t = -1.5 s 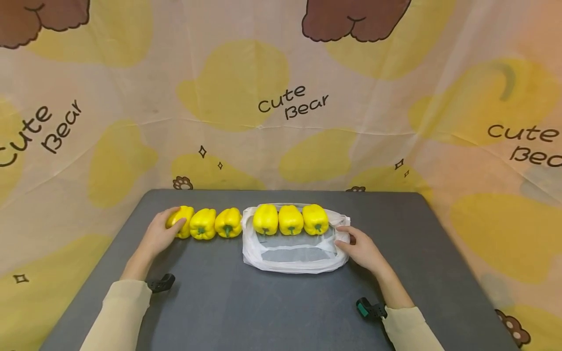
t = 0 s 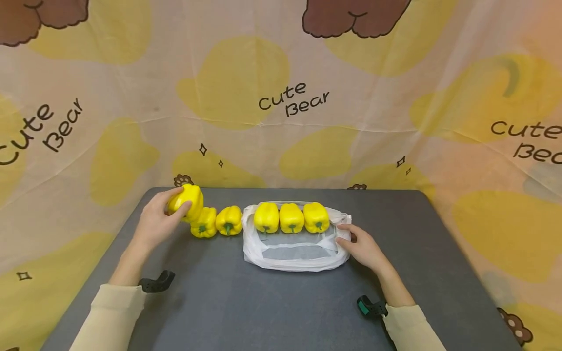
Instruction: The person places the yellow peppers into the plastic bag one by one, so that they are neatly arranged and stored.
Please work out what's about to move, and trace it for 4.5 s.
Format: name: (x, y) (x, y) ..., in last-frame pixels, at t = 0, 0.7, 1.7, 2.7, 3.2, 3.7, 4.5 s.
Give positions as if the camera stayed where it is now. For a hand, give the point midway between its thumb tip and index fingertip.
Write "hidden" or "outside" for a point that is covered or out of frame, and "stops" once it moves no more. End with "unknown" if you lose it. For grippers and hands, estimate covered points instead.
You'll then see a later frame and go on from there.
yellow bell pepper: (187, 203) (224, 202) (272, 214) (309, 239) (316, 245) (318, 246) (322, 246)
left hand: (182, 196) (218, 196) (269, 209) (308, 231) (314, 237) stops

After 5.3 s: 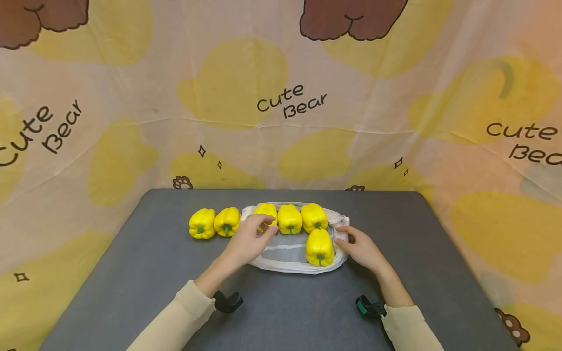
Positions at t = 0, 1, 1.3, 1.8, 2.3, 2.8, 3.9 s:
yellow bell pepper: (202, 223) (202, 223) (202, 223) (202, 223) (203, 224) (203, 224) (203, 211)
left hand: (273, 226) (210, 204) (198, 202) (192, 209) (198, 213) (201, 217) (199, 206)

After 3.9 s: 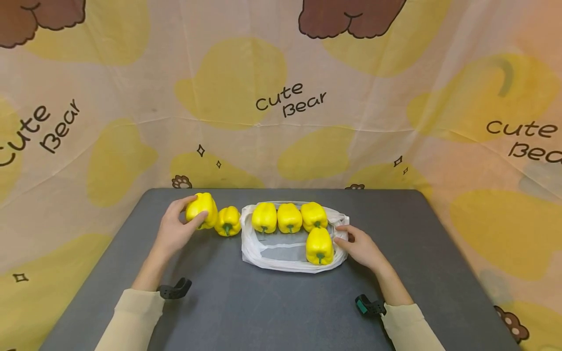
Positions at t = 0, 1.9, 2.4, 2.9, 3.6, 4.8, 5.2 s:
yellow bell pepper: (202, 211) (277, 235) (285, 244) (290, 247) stops
left hand: (198, 205) (278, 231) (286, 239) (291, 242) (293, 240) (264, 231) (251, 223)

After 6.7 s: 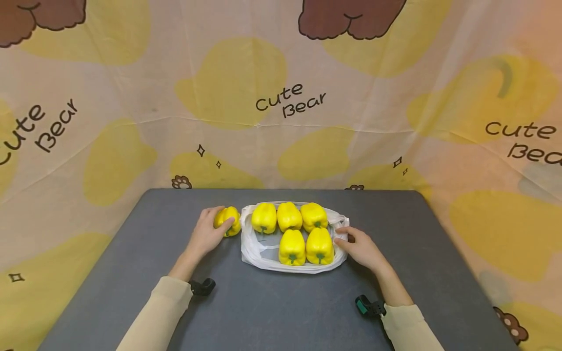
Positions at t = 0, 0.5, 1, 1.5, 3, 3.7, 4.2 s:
yellow bell pepper: (227, 221) (229, 222) (226, 221) (223, 216) (259, 232) (263, 244) (265, 245)
left hand: (224, 214) (228, 216) (225, 216) (223, 211) (259, 230) (265, 240) (267, 241)

